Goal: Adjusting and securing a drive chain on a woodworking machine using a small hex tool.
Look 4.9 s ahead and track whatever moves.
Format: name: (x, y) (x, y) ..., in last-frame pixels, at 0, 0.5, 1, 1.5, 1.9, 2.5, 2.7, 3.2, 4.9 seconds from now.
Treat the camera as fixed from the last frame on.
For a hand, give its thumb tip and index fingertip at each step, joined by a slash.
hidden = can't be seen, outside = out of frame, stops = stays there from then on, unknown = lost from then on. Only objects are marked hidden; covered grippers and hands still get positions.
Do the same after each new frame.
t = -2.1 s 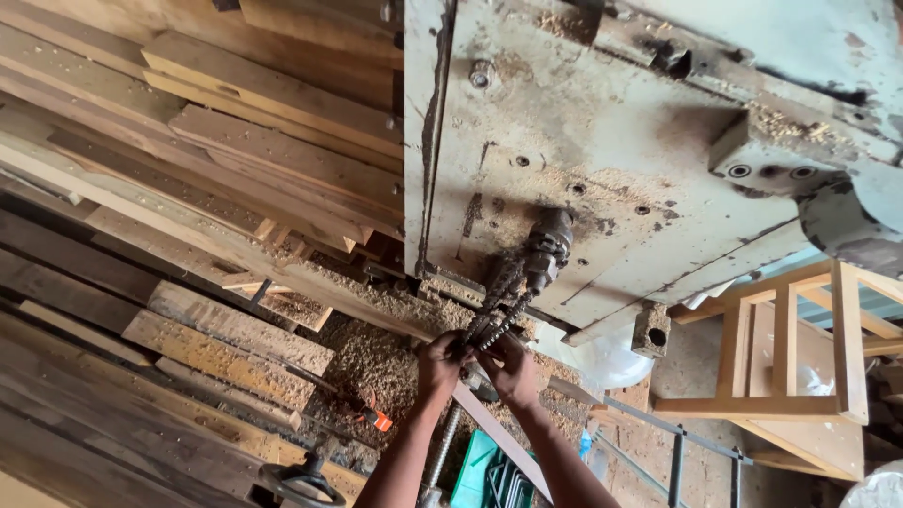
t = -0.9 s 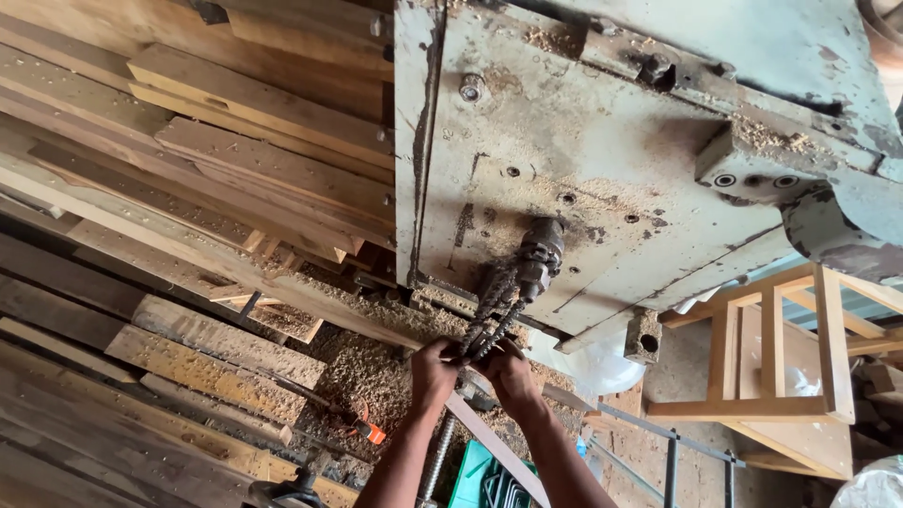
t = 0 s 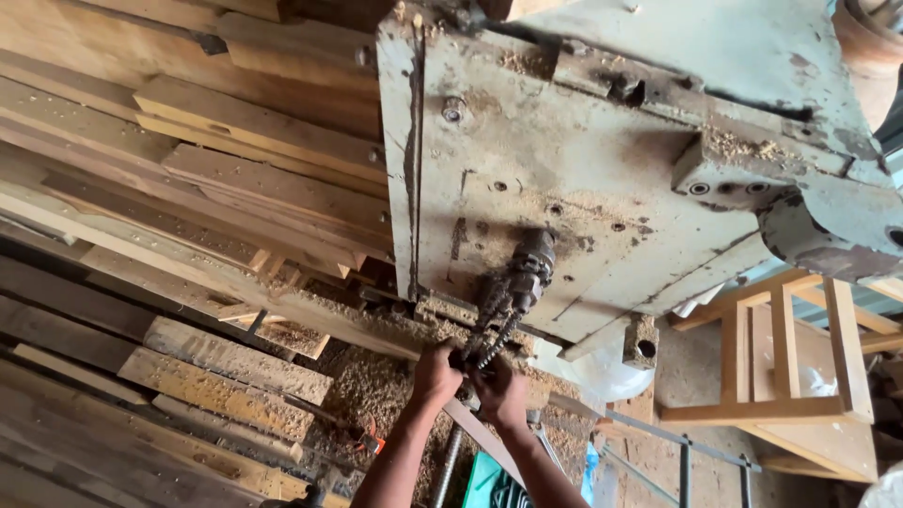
dark metal cutter chain: (501, 329) (496, 318) (496, 325) (500, 313) (506, 318) (514, 336) (513, 342) (518, 393) (518, 393)
left hand: (463, 355)/(464, 349) (463, 354)/(465, 338) (466, 356)/(461, 336) (458, 351)/(457, 330) (459, 349)/(462, 338) (424, 408)/(429, 391) (419, 467)/(429, 458) (487, 359)/(477, 330) (498, 307)/(492, 293)
right hand: (468, 362)/(476, 358) (472, 355)/(470, 351) (470, 356)/(458, 352) (471, 352)/(478, 356) (470, 364)/(486, 344) (491, 346)/(503, 343) (488, 346)/(501, 345) (557, 491)/(566, 459) outside

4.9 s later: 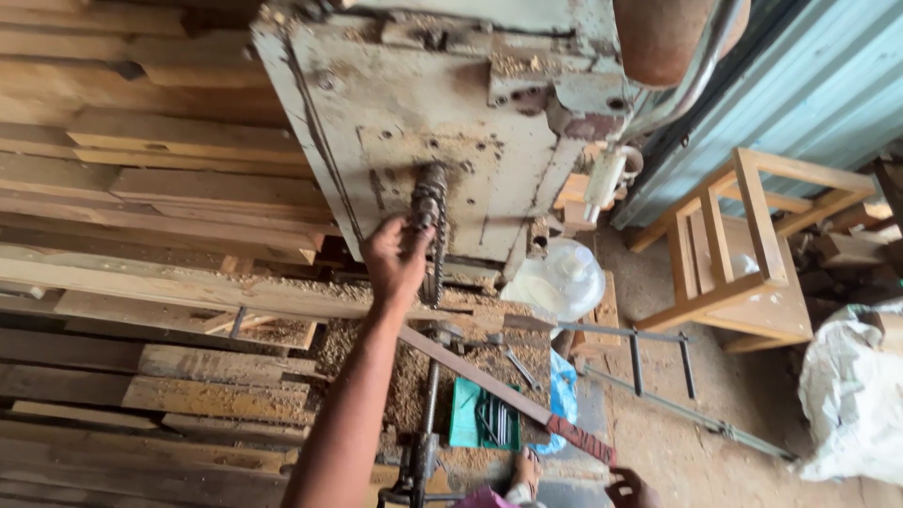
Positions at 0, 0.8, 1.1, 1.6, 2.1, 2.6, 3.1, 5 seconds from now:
long flat file with red wrapped handle: (501, 391) (501, 391) (501, 391) (501, 391) (454, 384) (444, 342) (426, 372) (426, 372)
left hand: (428, 228)/(422, 219) (379, 439)/(371, 422) (378, 441)/(375, 429) (421, 446)/(422, 438) (468, 451)/(474, 427) (476, 417)/(474, 418) (473, 431)/(476, 409) unknown
right hand: (604, 488)/(610, 470) (493, 428)/(494, 429) (480, 442)/(488, 445) (473, 429)/(474, 428) (493, 428)/(495, 412) (491, 378)/(488, 358) (491, 428)/(496, 400) unknown

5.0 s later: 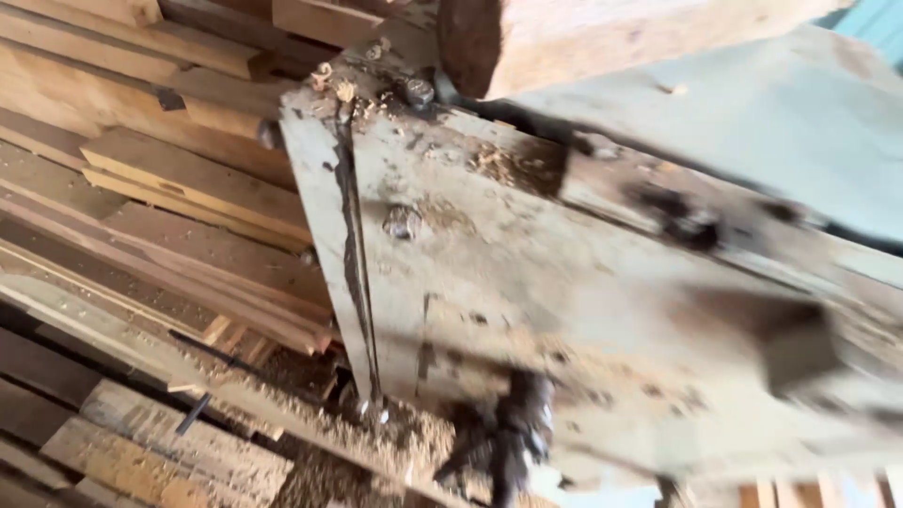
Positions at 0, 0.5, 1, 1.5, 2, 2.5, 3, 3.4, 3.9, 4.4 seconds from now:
small dark hex key: hidden hidden hidden hidden (537, 501) (552, 493) (530, 483) (550, 487) (534, 485) (543, 469)

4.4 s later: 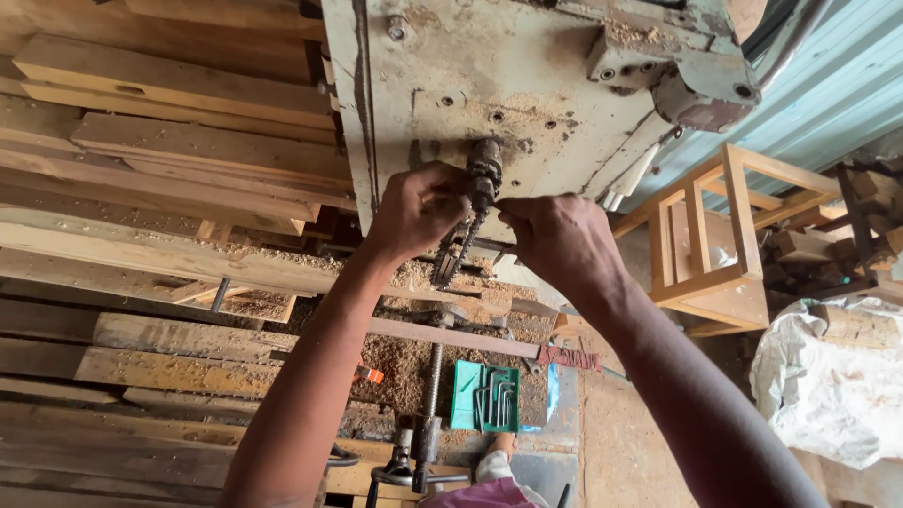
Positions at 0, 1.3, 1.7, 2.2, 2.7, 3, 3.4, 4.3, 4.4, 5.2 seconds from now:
small dark hex key: (495, 206) (464, 269) (573, 355) (584, 396) (589, 412) (591, 407) (556, 388) (514, 231) (515, 228) (519, 342)
steel hex key: hidden hidden hidden hidden (475, 375) (489, 362) (542, 358) (497, 199) (498, 195) (488, 207)
left hand: (462, 202)/(473, 187) (435, 225)/(437, 201) (456, 378)/(457, 371) (482, 387)/(480, 382) (475, 376)/(464, 374) (490, 367)/(481, 367) (536, 367)/(529, 353) (457, 199)/(474, 179) (457, 198)/(480, 179) (474, 193)/(478, 180)
right hand: (508, 210)/(499, 211) (470, 293)/(448, 294) (575, 379)/(566, 369) (585, 416)/(577, 407) (593, 425)/(584, 419) (594, 420)/(586, 413) (553, 395)/(561, 379) (506, 218)/(505, 200) (508, 212)/(507, 196) (497, 212)/(493, 226)

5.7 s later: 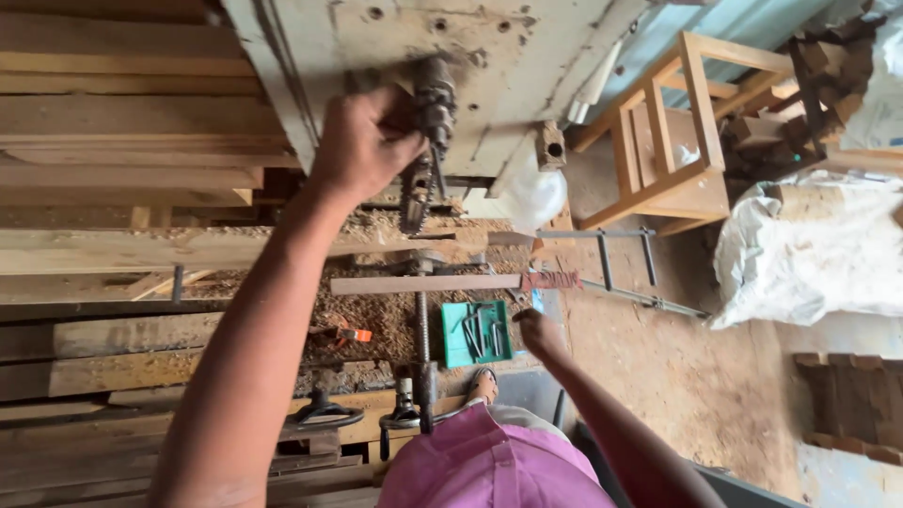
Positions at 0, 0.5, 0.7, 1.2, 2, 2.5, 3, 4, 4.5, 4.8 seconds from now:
small dark hex key: (516, 317) (500, 333) (504, 342) stops
steel hex key: (437, 172) (437, 172) (437, 172) (435, 173) (453, 139) (443, 156) (444, 149) (438, 156) (442, 139) (444, 146)
left hand: (421, 135)/(420, 125) (414, 132)/(405, 127) (413, 131)/(410, 119) (420, 136)/(419, 130) (421, 125)/(427, 121) (416, 141)/(419, 138) (415, 134)/(419, 122) (405, 148)/(407, 144) (410, 141)/(410, 132) (408, 146)/(411, 133)
right hand: (523, 318)/(516, 316) (508, 321)/(508, 314) (517, 256)/(512, 251) (437, 155)/(442, 169) (479, 146)/(475, 171) (450, 154)/(445, 177) (469, 170)/(463, 190) (462, 164)/(459, 184) (481, 137)/(471, 146) (484, 151)/(474, 151)

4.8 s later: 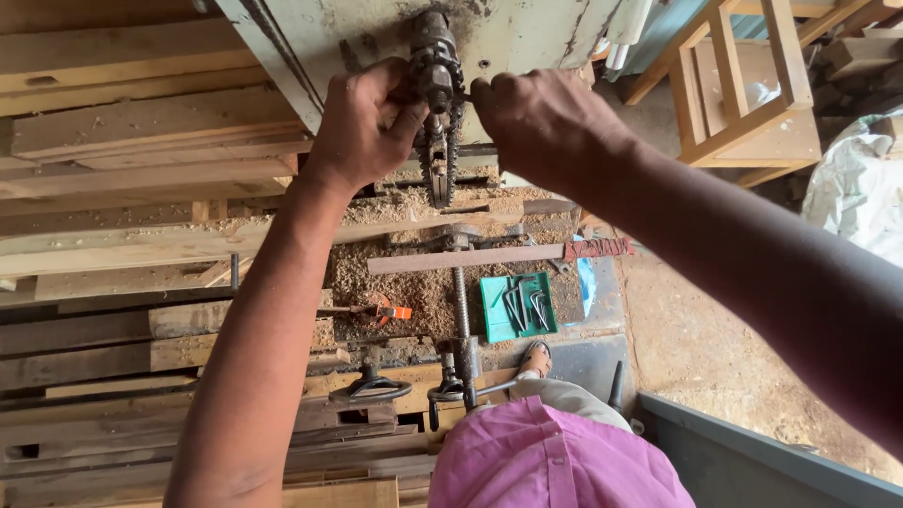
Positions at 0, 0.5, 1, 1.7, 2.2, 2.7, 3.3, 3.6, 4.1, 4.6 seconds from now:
dark metal cutter chain: (447, 147) (447, 147) (447, 147) (447, 147) (447, 147) (447, 147) (499, 122) (499, 117) (474, 122) (475, 122)
steel hex key: (466, 97) (501, 144) (542, 198) (601, 293) (620, 306) (519, 239) (595, 209) (644, 266) (664, 291) (658, 287)
left hand: (429, 101)/(431, 86) (443, 116)/(439, 100) (455, 110)/(450, 108) (460, 125)/(449, 111) (432, 122)/(426, 109) (448, 123)/(443, 107) (466, 163)/(477, 166) (473, 169)/(494, 167) (459, 168)/(465, 165) (466, 166)/(476, 163)
right hand: (510, 100)/(500, 102) (464, 148)/(457, 164) (548, 233)/(535, 226) (607, 326)/(590, 314) (626, 336)/(609, 322) (525, 255)/(533, 265) (580, 215)/(574, 240) (642, 272)/(638, 299) (654, 294)/(646, 317) (647, 291)/(638, 312)

